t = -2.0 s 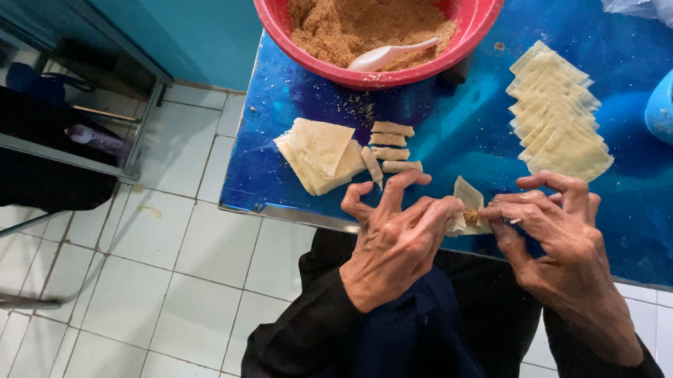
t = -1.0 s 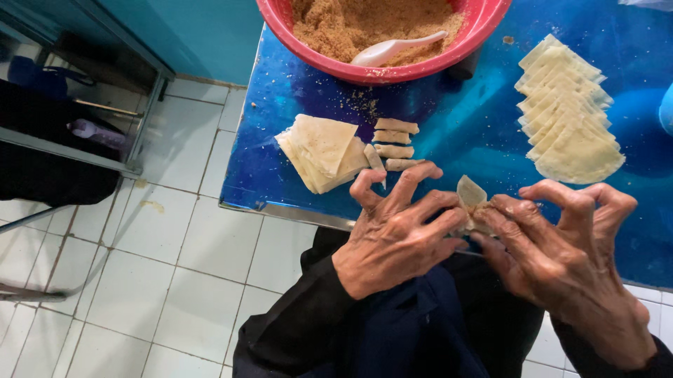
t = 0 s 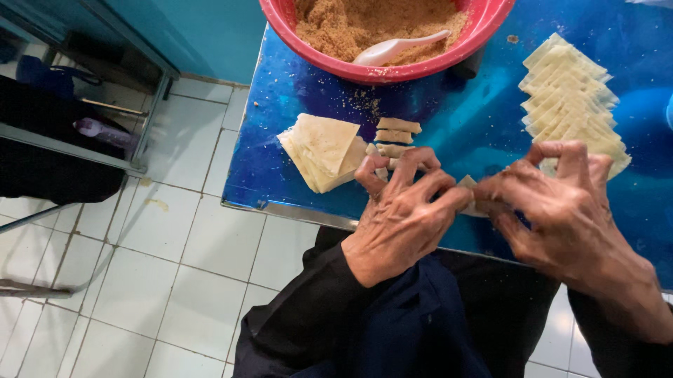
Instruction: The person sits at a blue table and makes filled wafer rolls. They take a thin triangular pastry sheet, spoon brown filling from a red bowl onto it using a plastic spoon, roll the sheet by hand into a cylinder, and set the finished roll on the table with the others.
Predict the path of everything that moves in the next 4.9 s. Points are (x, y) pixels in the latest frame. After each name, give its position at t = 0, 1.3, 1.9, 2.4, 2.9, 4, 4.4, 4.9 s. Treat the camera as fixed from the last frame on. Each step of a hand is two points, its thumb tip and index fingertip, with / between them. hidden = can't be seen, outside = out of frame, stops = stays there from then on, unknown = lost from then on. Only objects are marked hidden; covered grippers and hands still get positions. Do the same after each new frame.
thin pastry sheet: (471, 197) (471, 190) (475, 186) (474, 184) (473, 172) (376, 145) stops
left hand: (451, 211)/(467, 193) (460, 207)/(461, 199) (464, 190)/(469, 181) (455, 187)/(466, 178) (459, 192)/(463, 159) (345, 149)/(330, 114) (512, 204)/(539, 183) (523, 198)/(536, 161)
right hand: (501, 216)/(484, 194) (490, 211)/(488, 195) (493, 196)/(493, 188) (488, 199)/(491, 178) (496, 195)/(488, 174) (574, 186)/(574, 174) (581, 179)/(596, 169) (620, 144)/(632, 146)

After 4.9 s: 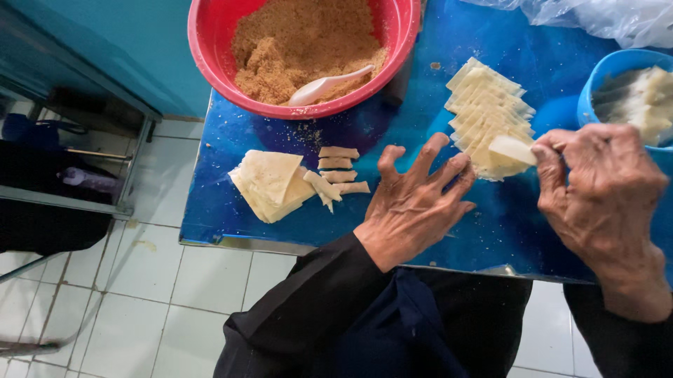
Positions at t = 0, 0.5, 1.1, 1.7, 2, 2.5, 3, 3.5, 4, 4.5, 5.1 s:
white plastic spoon: (326, 84) (326, 84) (326, 84) (334, 66) (336, 66) outside (332, 4) (461, 184) (463, 210) (463, 220) (365, 43)
thin pastry sheet: (511, 151) (561, 93) (418, 210) (415, 192) (415, 192) (415, 192) (415, 192) (414, 214) stops
left hand: (464, 209)/(467, 174) (463, 206)/(470, 172) (376, 230)/(385, 225) (370, 232)/(380, 206) (376, 224)/(384, 204) (379, 225)/(390, 202) (374, 222)/(383, 203) (372, 235)/(377, 226) (377, 235)/(383, 228) (379, 239)/(386, 230) (384, 239)/(394, 228)
right hand: (538, 152)/(550, 152) (582, 88)/(590, 88) (425, 243)/(425, 227) (347, 76)/(364, 57) (356, 71)/(367, 51) outside outside (508, 177)/(500, 171) (500, 227)/(495, 207) (520, 248)/(498, 227) (419, 64)/(399, 44)

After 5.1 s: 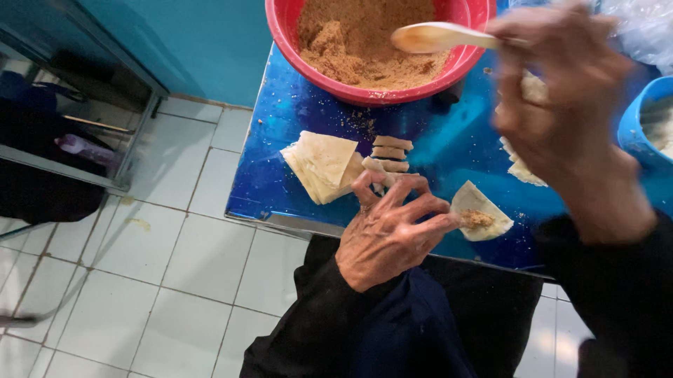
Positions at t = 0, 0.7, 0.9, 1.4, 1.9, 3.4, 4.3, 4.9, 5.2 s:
white plastic spoon: (452, 37) (403, 80) stops
left hand: (443, 231)/(459, 221) (446, 231)/(460, 220) (455, 232)/(459, 220) (456, 239)/(455, 224) (451, 238)/(455, 229) (468, 242)/(470, 224) (463, 237)/(466, 219) (463, 228)/(468, 212) (457, 221)/(465, 209)
right hand: (514, 62)/(500, 41) (509, 239)/(520, 227) (502, 233)/(514, 220) (506, 232)/(517, 229) (492, 239)/(498, 221) (493, 241)/(485, 220) (492, 229)/(484, 210) (485, 227)/(483, 209) (487, 221)/(486, 204)

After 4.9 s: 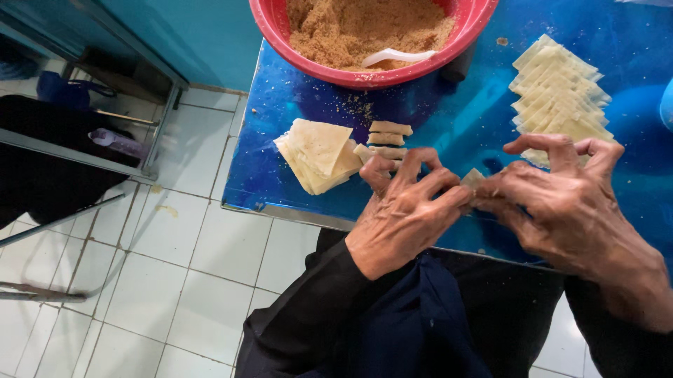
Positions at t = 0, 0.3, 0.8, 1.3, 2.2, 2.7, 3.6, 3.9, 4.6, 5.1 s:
thin pastry sheet: (473, 189) (473, 185) (475, 185) (477, 182) (470, 151) (400, 145) (382, 134) stops
thin pastry sheet: (574, 129) (574, 129) (574, 129) (574, 129) (574, 129) (574, 129) (561, 134) (562, 127) (600, 89) (493, 201)
left hand: (461, 212)/(466, 195) (454, 205)/(463, 191) (456, 201)/(461, 195) (458, 194)/(469, 183) (417, 177)/(424, 140) (382, 214)/(356, 152) (505, 166)/(546, 139) (527, 180)/(543, 135) (517, 176)/(539, 125) (449, 208)/(460, 207)
right hand: (489, 211)/(488, 191) (492, 203)/(491, 185) (491, 204)/(488, 185) (503, 198)/(495, 176) (483, 162)/(484, 144) (413, 159)/(410, 139) (593, 132)/(603, 132) (592, 125)/(593, 116) (627, 80)/(645, 67) (494, 232)/(510, 220)

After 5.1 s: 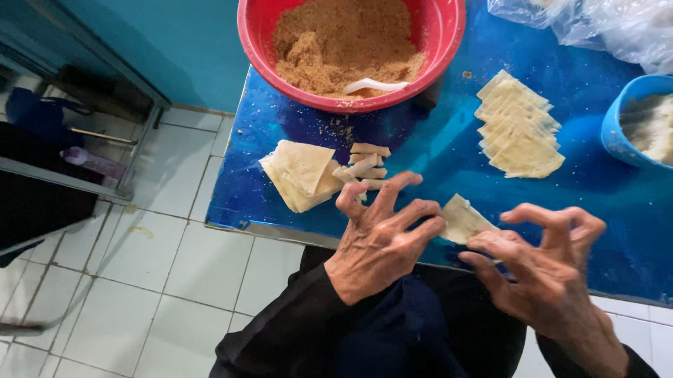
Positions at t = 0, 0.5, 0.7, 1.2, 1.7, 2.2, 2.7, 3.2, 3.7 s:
white plastic spoon: (373, 84) (373, 84) (373, 84) (369, 62) (365, 52) (363, 32) (387, 35) (497, 204) (492, 237)
thin pastry sheet: (466, 223) (474, 214) (474, 214) (474, 214) (474, 214) (474, 214) (466, 220) (461, 239) (458, 239)
left hand: (425, 229)/(436, 229) (421, 228)/(434, 218) (430, 231)/(435, 209) (419, 241)/(428, 226) (427, 237)/(432, 224) (428, 238)/(428, 226) (425, 231)/(423, 228) (414, 251)/(419, 235) (416, 250)/(420, 234)
right hand: (468, 252)/(481, 241) (435, 60)/(442, 42) (415, 72)/(430, 52) (408, 66)/(408, 53) (402, 37)/(403, 33) (420, 8)/(418, 19) (445, 10)/(442, 17) (548, 195)/(541, 196) (535, 237)/(534, 227)

